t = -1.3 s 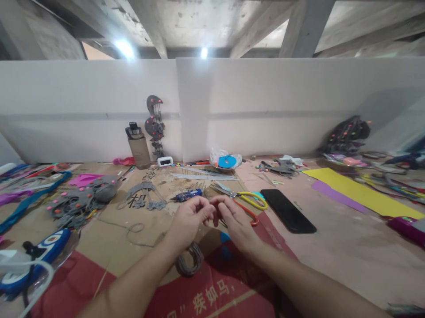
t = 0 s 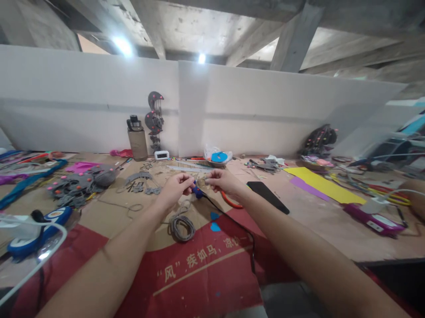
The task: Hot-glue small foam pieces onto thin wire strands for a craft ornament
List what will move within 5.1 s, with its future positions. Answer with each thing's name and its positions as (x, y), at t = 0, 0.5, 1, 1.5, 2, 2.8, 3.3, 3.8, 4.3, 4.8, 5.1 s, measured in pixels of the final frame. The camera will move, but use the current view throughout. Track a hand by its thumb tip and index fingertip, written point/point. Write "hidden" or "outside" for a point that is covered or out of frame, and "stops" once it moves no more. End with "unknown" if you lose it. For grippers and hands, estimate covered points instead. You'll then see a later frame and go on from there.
left hand: (197, 178)/(195, 182) (202, 183)/(198, 184) (201, 183)/(199, 184) (203, 186)/(199, 190) (203, 190)/(201, 193) (202, 188)/(199, 191) (201, 190)/(199, 192) (201, 183)/(196, 186) (203, 182)/(201, 178) (204, 186)/(200, 175) (205, 183)/(202, 181)

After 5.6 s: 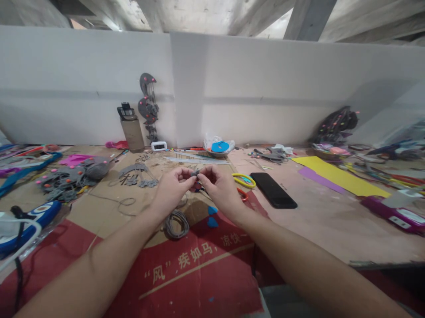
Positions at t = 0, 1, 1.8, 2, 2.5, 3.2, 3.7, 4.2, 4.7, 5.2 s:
small gray foam piece: (197, 174) (199, 175) (183, 166) (180, 162) (174, 161) (174, 161) (174, 163) (175, 162) (171, 159) (171, 158)
scissors with red and yellow handles: (238, 182) (238, 182) (222, 180) (224, 180) (218, 169) (208, 179) (208, 179) (213, 174) (208, 181) (207, 181)
left hand: (199, 177)/(197, 176) (199, 177)/(199, 179) (185, 167)/(183, 168) (180, 164)/(179, 165) (175, 161)/(174, 162) (175, 160)/(173, 164) (174, 162)/(172, 166) (175, 161)/(172, 163) (171, 160)/(169, 159) (173, 160)/(170, 160)
right hand: (200, 174)/(200, 176) (201, 175)/(204, 177) (216, 168)/(217, 171) (227, 181)/(228, 179) (221, 179)/(221, 164) (217, 186)/(206, 170) (219, 184)/(205, 170) (215, 181)/(209, 167) (212, 188)/(205, 173) (211, 187)/(204, 173)

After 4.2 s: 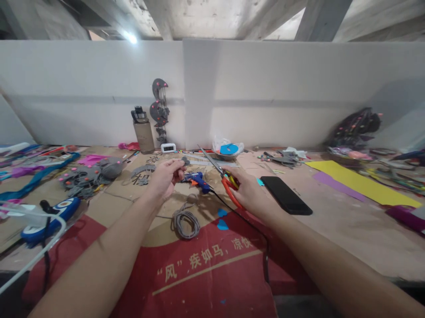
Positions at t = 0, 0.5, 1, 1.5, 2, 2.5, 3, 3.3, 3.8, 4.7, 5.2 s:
small gray foam piece: (186, 163) (182, 160) (183, 159) (183, 159) (183, 159) (183, 160) (183, 158) (183, 158) (182, 159) (193, 166) (211, 181)
scissors with red and yellow handles: (223, 176) (218, 182) (217, 183) (218, 183) (219, 181) (219, 182) (220, 182) (220, 181) (222, 176) (228, 184) (239, 181)
left hand: (186, 162)/(183, 164) (183, 160)/(181, 160) (184, 161)/(182, 161) (187, 162)/(185, 162) (186, 162)/(186, 161) (186, 161)/(185, 161) (186, 161)/(185, 161) (186, 161)/(184, 161) (184, 160)/(181, 159) (194, 169)/(192, 165) (212, 184)/(210, 181)
right hand: (226, 183)/(219, 168) (222, 189)/(215, 174) (221, 189)/(214, 175) (222, 189)/(215, 174) (225, 188)/(216, 173) (225, 188)/(216, 173) (225, 189)/(216, 173) (226, 189)/(216, 173) (224, 184)/(217, 168) (230, 183)/(228, 181) (216, 180)/(214, 185)

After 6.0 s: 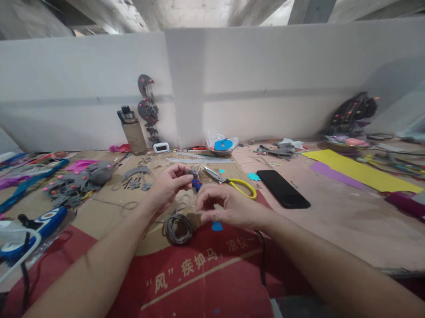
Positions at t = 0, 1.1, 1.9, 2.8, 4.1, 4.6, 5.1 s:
small gray foam piece: (195, 175) (203, 182) (198, 176) (174, 164) stops
scissors with red and yellow handles: (228, 183) (228, 183) (228, 183) (209, 181) (211, 187) stops
left hand: (195, 177)/(192, 173) (205, 184)/(204, 180) (200, 178)/(199, 173) (176, 168)/(171, 167) stops
right hand: (202, 216)/(205, 213) (211, 185)/(209, 189) (216, 176)/(211, 177) (215, 188)/(206, 171) (218, 188)/(207, 178) (217, 189)/(207, 178) (218, 189)/(209, 181)

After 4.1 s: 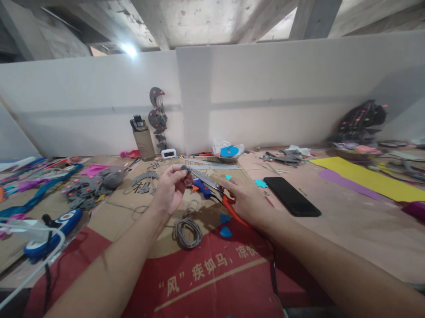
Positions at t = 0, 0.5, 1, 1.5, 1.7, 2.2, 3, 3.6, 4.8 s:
small gray foam piece: (185, 168) (184, 168) (184, 168) (185, 168) (186, 169) (192, 168) (200, 173) (213, 182) (212, 185)
scissors with red and yellow handles: (221, 192) (221, 192) (221, 192) (221, 192) (223, 188) (232, 191) (258, 192) stops
left hand: (188, 172)/(182, 171) (187, 172)/(182, 171) (187, 172)/(182, 171) (188, 172)/(183, 171) (187, 172)/(182, 170) (194, 172)/(190, 168) (198, 175)/(197, 175) (207, 179)/(209, 187) (212, 187)/(209, 182)
right hand: (226, 194)/(215, 183) (226, 194)/(216, 183) (226, 194)/(217, 186) (226, 194)/(216, 187) (225, 192)/(217, 184) (233, 193)/(238, 192) (224, 181)/(218, 183) (217, 182)/(219, 188) (216, 188)/(217, 183)

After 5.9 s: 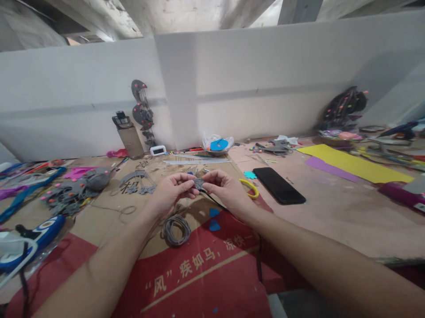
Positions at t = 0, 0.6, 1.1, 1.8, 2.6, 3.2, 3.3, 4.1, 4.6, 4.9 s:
small gray foam piece: (199, 183) (198, 183) (201, 180) (199, 185) (200, 185) (198, 186) (199, 187) (183, 175) (190, 175) (197, 186)
left hand: (196, 182)/(196, 179) (196, 182)/(196, 179) (196, 181)/(196, 184) (197, 182)/(198, 188) (197, 182)/(195, 188) (194, 178)/(196, 187) (197, 181)/(197, 189) (183, 173)/(179, 176) (188, 174)/(187, 175) (195, 183)/(197, 180)
right hand: (202, 184)/(204, 180) (202, 184)/(201, 179) (205, 178)/(207, 184) (203, 181)/(208, 188) (202, 182)/(206, 188) (202, 183)/(208, 191) (202, 183)/(208, 191) (203, 183)/(203, 188) (203, 180)/(201, 187) (199, 185)/(202, 191)

